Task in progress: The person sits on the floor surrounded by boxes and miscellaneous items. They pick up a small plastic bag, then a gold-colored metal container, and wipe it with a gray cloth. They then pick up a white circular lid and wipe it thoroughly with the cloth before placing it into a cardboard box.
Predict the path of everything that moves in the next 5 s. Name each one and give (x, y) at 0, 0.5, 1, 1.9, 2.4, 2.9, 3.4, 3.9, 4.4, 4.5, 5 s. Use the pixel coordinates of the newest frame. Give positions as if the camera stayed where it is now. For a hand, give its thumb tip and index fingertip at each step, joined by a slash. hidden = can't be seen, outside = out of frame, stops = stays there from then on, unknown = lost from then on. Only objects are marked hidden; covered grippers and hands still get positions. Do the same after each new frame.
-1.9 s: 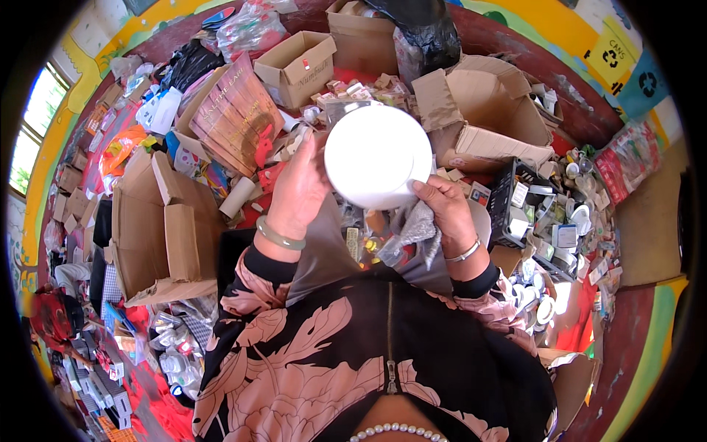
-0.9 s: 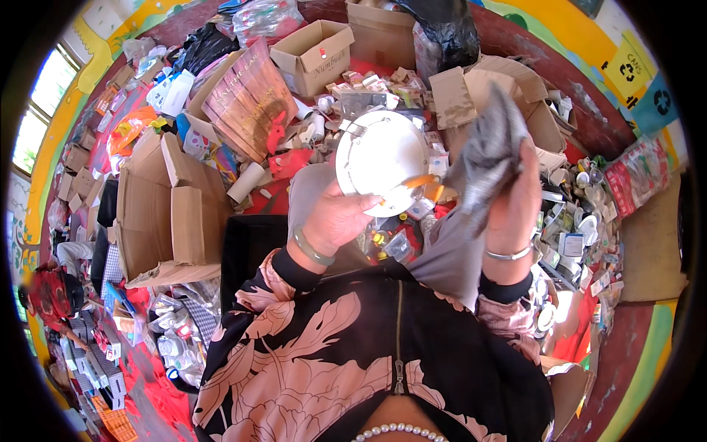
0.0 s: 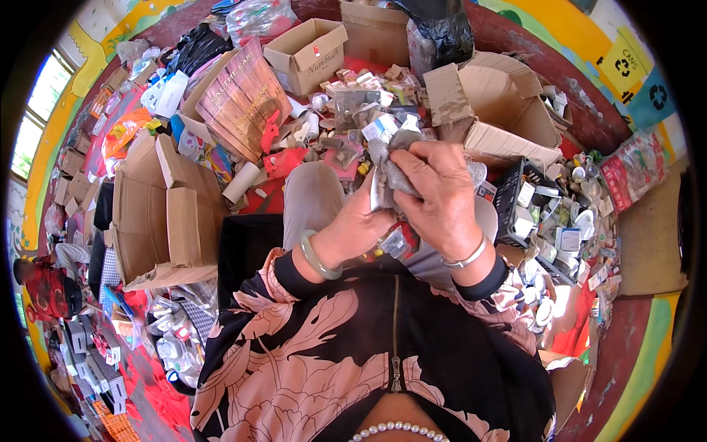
white round light fixture with orange clips: (382, 171) (390, 176) (401, 207) (375, 185) (371, 174) (389, 185) (374, 176) (364, 147) (357, 134) (363, 136) (370, 138)
gray cloth: (398, 164) (454, 202) (434, 174) (453, 175) (432, 188) (451, 190) (491, 141) (410, 183) (393, 167) (397, 170) (430, 203)
left hand: (395, 214)/(403, 163) (376, 216)/(385, 173) (385, 217)/(398, 186) (346, 188)/(359, 157) (340, 168)/(355, 148) (343, 156)/(371, 145) (342, 158)/(358, 147) (337, 141)/(350, 123) (330, 138)/(343, 119) (336, 138)/(349, 123) (347, 144)/(358, 127)
right hand: (407, 190)/(401, 157) (463, 182)/(447, 165) (439, 172)/(425, 145) (458, 161)/(445, 148) (424, 166)/(414, 161) (437, 165)/(424, 159) (503, 125)/(498, 117) (413, 189)/(416, 163) (405, 199)/(397, 175) (402, 200)/(394, 176) (393, 205)/(383, 182)

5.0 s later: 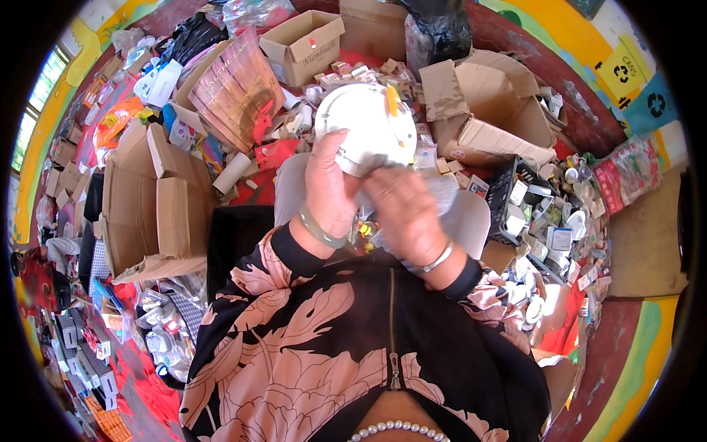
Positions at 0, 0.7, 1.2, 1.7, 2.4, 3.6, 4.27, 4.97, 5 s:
white round light fixture with orange clips: (366, 129) (367, 136) (439, 184) (562, 331) (533, 350) (496, 316) stops
gray cloth: (425, 197) (435, 211) (443, 264) (515, 376) (490, 374) (475, 337) (486, 326) (498, 314) (497, 314)
left hand: (342, 135)/(354, 119) (330, 141)/(346, 119) (387, 161)/(409, 156) (358, 135)/(376, 137) (355, 141)/(371, 144) (350, 147)/(366, 150) (348, 151)/(362, 152) (354, 156)/(364, 158) (354, 156)/(364, 158)
right hand: (388, 198)/(377, 175) (442, 184)/(430, 176) (448, 212)/(432, 217) (547, 350)/(541, 348) (518, 358)/(516, 361) (488, 323)/(497, 320) (527, 330)/(529, 338) (488, 318)/(506, 311) (489, 318)/(507, 311)

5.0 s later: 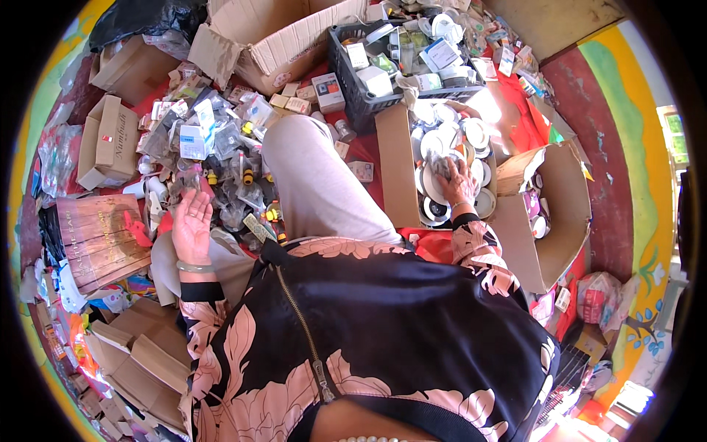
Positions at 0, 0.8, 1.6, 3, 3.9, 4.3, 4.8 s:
gray cloth: (444, 169) (441, 176) (245, 120) (228, 104) (233, 138) (162, 263) (128, 185)
white switch plate in clear plastic bag: hidden hidden hidden (165, 160) (175, 230) (166, 212) (177, 231)
left hand: (182, 201)/(193, 191) (179, 204)/(189, 192) (127, 214)/(133, 203) (146, 179)/(166, 145) (137, 239)/(166, 192) (149, 244)/(159, 208) (148, 246)/(159, 211)
right hand: (440, 179)/(450, 159) (446, 183)/(450, 168) (244, 84)/(230, 85) (230, 75)/(226, 70) (212, 115)/(208, 103) (193, 234)/(154, 242) (164, 180)/(132, 168)

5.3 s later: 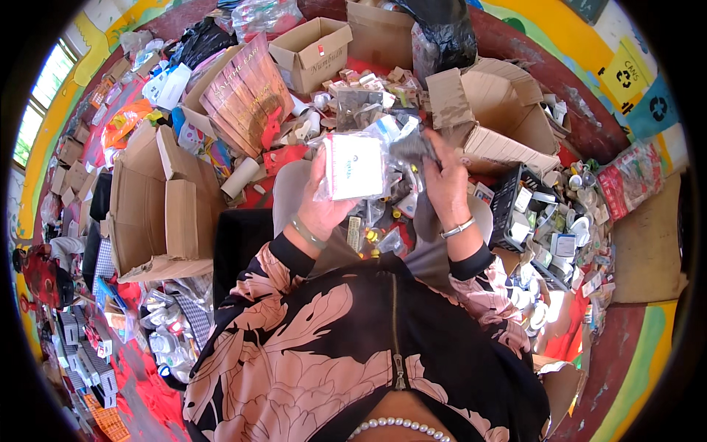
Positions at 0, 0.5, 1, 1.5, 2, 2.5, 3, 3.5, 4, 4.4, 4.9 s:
gray cloth: (412, 152) (368, 176) (398, 216) (425, 171) (365, 137) (435, 184) (414, 170) (361, 142) (396, 176) (375, 128) (422, 208)
white switch plate in clear plastic bag: (355, 167) (339, 155) (395, 149) (365, 158) (369, 159) (350, 138) (385, 174) (371, 178) (347, 152) (353, 163) (326, 142)
left hand: (321, 147)/(355, 138) (308, 139)/(336, 133) (349, 141)/(352, 129) (359, 158)/(378, 148) (350, 152)/(393, 145) (346, 146)/(360, 121) (392, 201)/(401, 163) (349, 147)/(383, 141) (311, 141)/(349, 133) (329, 147)/(361, 138) (296, 139)/(323, 124)
right hand: (425, 163)/(422, 134) (403, 193)/(388, 169) (420, 163)/(416, 150) (439, 158)/(432, 151) (390, 171)/(384, 145) (458, 153)/(451, 134) (437, 139)/(437, 122) (390, 170)/(381, 152) (422, 180)/(412, 167) (391, 162)/(386, 141) (434, 174)/(429, 162)

